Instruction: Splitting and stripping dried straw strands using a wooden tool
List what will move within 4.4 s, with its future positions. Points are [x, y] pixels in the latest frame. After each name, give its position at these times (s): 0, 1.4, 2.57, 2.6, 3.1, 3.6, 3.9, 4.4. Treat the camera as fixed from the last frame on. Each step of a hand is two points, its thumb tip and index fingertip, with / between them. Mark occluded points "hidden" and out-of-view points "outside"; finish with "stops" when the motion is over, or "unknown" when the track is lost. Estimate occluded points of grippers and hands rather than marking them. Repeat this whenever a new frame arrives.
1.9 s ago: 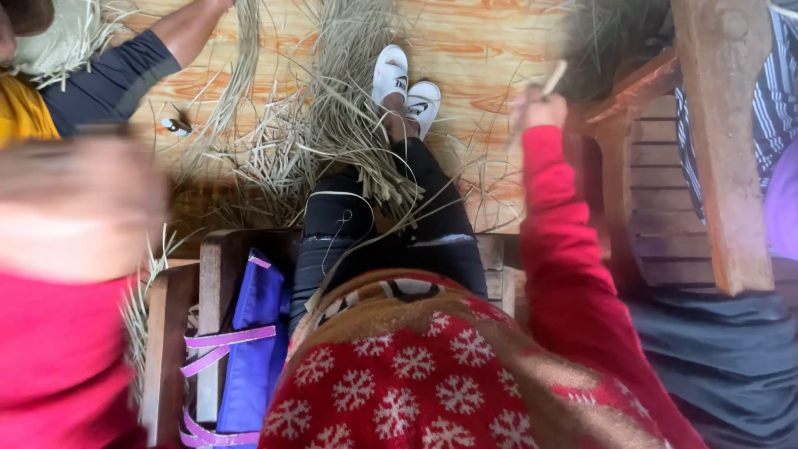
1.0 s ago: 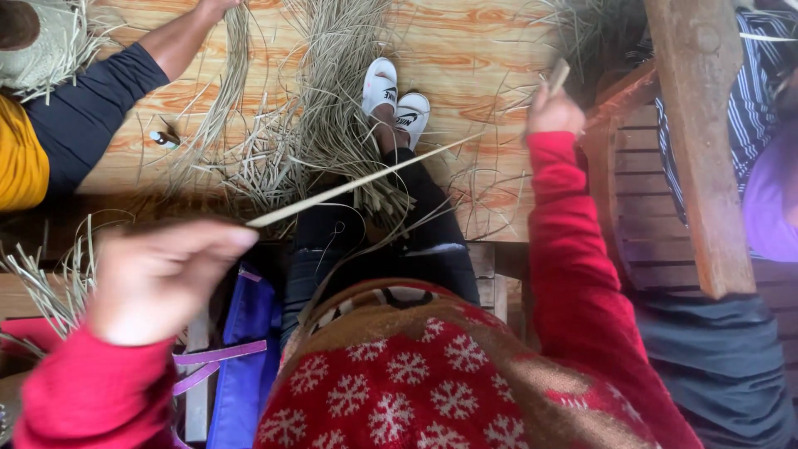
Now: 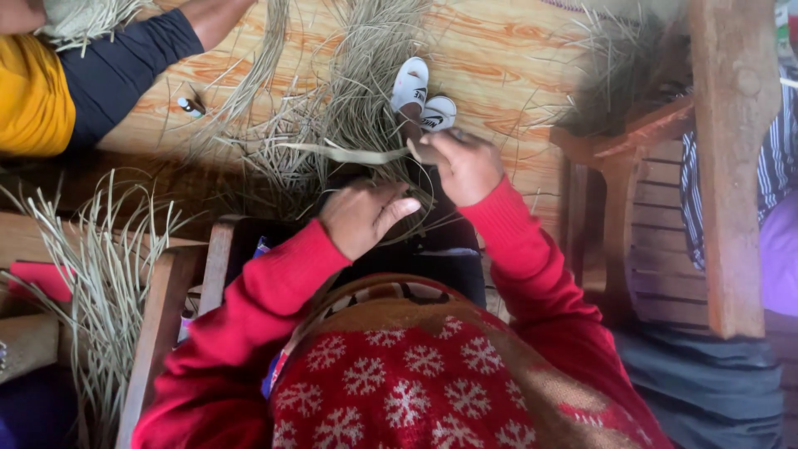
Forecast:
flat wooden tool: [426, 150] [460, 250] [499, 250] [499, 247] [471, 209] [452, 221] [447, 219] [466, 196]
dried straw strand: [355, 155] [317, 179] [322, 200] [324, 198] [443, 158] [353, 152] [364, 142] [469, 159]
left hand: [407, 193]/[405, 188] [214, 100]/[216, 94] [158, 118]/[160, 112] [157, 118]/[161, 111] [400, 209]/[409, 207] [415, 192]/[415, 186] [422, 200]/[426, 198] [413, 220]/[411, 231]
right hand: [429, 147]/[423, 144] [445, 255]/[446, 251] [484, 262]/[478, 257] [485, 254]/[478, 249] [454, 198]/[452, 189] [426, 216]/[427, 211] [416, 225]/[421, 215] [434, 189]/[436, 186]

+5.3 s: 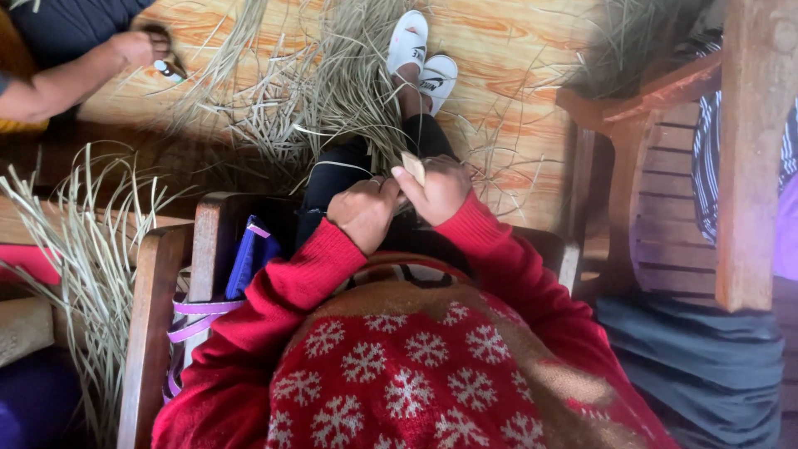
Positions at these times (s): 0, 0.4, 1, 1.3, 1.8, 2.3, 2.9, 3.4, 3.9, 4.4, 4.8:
flat wooden tool: [413, 171] [416, 119] [570, 85] [430, 150] [464, 103] [544, 137] [523, 162] [527, 150] [505, 152] [489, 156] [468, 158]
dried straw strand: [394, 182] [404, 176] [341, 167] [407, 134] [395, 138] hidden hidden hidden hidden hidden hidden
long split straw strand: hidden hidden [373, 224] [373, 224] [373, 224] [373, 224] [373, 224] [373, 224] [373, 224] [373, 224] [391, 199]
left hand: [399, 193]/[390, 195] [392, 213]/[392, 226] [273, 202]/[280, 203] [400, 175]/[395, 151] [339, 208]/[309, 217] outside [94, 411]/[85, 414] [105, 411]/[92, 423] [5, 406]/[15, 399] [296, 235]/[290, 245] [330, 245]/[331, 247]
right hand: [398, 171]/[419, 183] [407, 119]/[417, 113] [576, 53]/[557, 65] [402, 111]/[396, 137] [450, 83]/[442, 94] [545, 116]/[540, 126] [505, 144]/[508, 160] [521, 170]/[519, 165] [497, 172]/[509, 164] [482, 166]/[488, 162] [465, 169]/[471, 168]

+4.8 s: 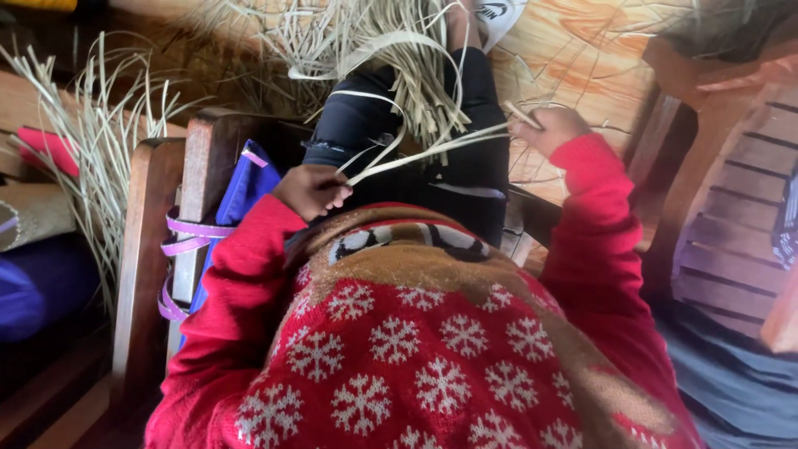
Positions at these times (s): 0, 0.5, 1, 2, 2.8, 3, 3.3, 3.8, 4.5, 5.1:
flat wooden tool: [524, 117] [627, 87] [566, 90] [453, 142] [577, 111] [586, 101] [488, 117] [518, 113] [568, 109] [679, 106]
long split straw strand: [424, 152] [418, 98] [390, 64] [451, 106] [447, 124] [434, 117] [427, 80] [435, 94] [470, 120] [484, 102]
left hand: [348, 193]/[349, 194] [364, 155]/[363, 151] [371, 152]/[371, 144] [400, 161]/[404, 168] [376, 137]/[377, 136] [372, 140]/[371, 136] [377, 144]/[375, 140] [387, 151]/[385, 148] [384, 160]/[386, 157] [328, 136]/[323, 136]
right hand: [517, 130]/[525, 129] [598, 68]/[592, 78] [541, 83]/[543, 96] [429, 152]/[433, 145] [554, 84]/[561, 86] [563, 83]/[574, 80] [457, 129]/[460, 122] [482, 109]/[485, 103] [569, 83]/[553, 76] [680, 68]/[675, 76]

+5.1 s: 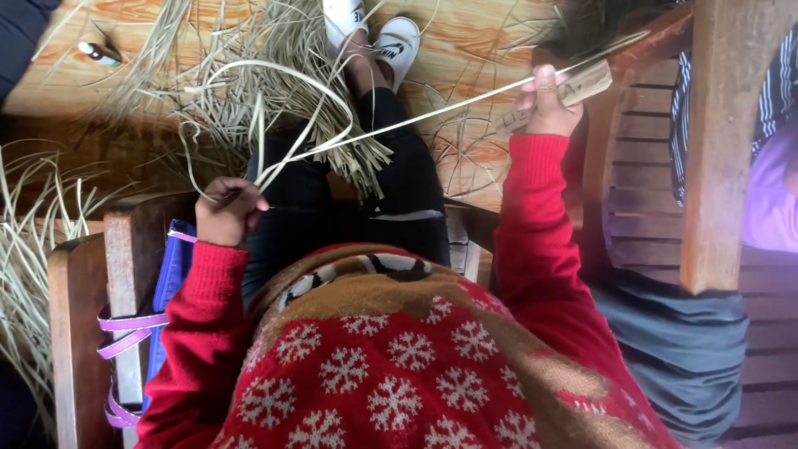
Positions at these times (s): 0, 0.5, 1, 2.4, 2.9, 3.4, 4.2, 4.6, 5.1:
flat wooden tool: [555, 97] [565, 100] [586, 107] [403, 150] [378, 172] [373, 196] [469, 121] [528, 106] [485, 119]
long split straw strand: [393, 127] [384, 127] [372, 124] [356, 153] [330, 156] [300, 157] [361, 113] [506, 77] [470, 81]
left hand: [255, 189]/[250, 190] [199, 196]/[194, 197] [179, 184]/[181, 187] [350, 194]/[342, 186] [335, 175]/[339, 168] [247, 105]/[254, 110] [256, 180]/[244, 192] [323, 171]/[321, 193] [352, 202]/[338, 204]
right hand: [545, 67]/[545, 73] [559, 66]/[557, 73] [591, 72]/[589, 76] [380, 151]/[369, 136] [359, 183]/[362, 179] [360, 191]/[360, 196] [454, 99]/[457, 93] [533, 76]/[536, 74] [462, 99]/[465, 94]

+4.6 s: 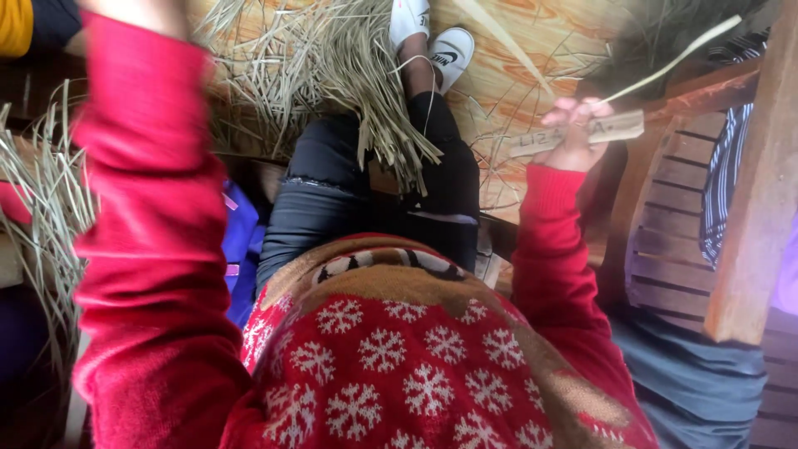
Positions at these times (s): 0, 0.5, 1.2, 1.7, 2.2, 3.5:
flat wooden tool: [577, 133] [535, 138] [505, 156] [525, 169] [584, 127] [582, 49]
long split straw strand: [561, 102] [527, 100] [450, 96] [393, 100] [432, 102] [355, 169]
left hand: [365, 161]/[356, 182] [381, 198]/[366, 196] [370, 111]/[387, 106] [163, 24]/[242, 46] [375, 148]/[391, 136] [336, 184]/[340, 188]
right hand: [588, 106]/[591, 104] [515, 115]/[520, 111] [469, 151]/[467, 151] [495, 163]/[495, 164] [595, 107]/[579, 94] [562, 40]/[559, 72]

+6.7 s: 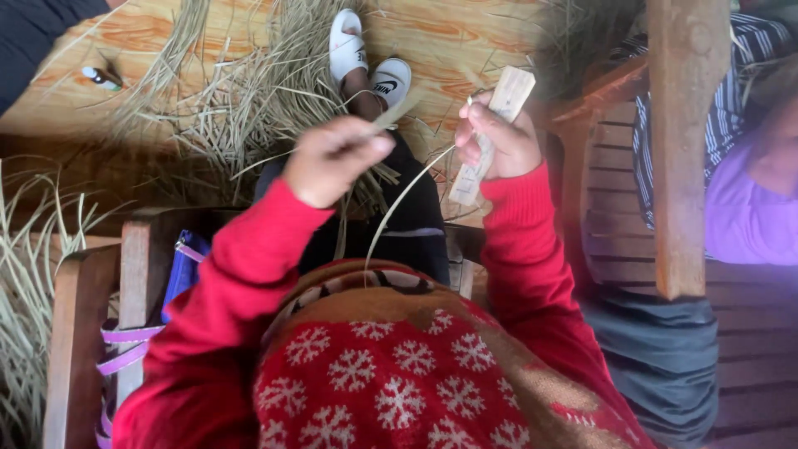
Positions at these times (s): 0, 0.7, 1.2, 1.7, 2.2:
flat wooden tool: [491, 135] [440, 164] [415, 179] [450, 154] [525, 135]
long split straw strand: [418, 175] [386, 117] [386, 119] [399, 122] [406, 86]
left hand: [384, 142]/[380, 129] [393, 96]/[374, 126] [390, 94]/[374, 124] [392, 111]/[388, 126] [403, 121]/[396, 104]
right hand: [472, 110]/[465, 108] [411, 150]/[410, 145] [393, 164]/[393, 166] [430, 140]/[421, 135] [504, 115]/[511, 105]

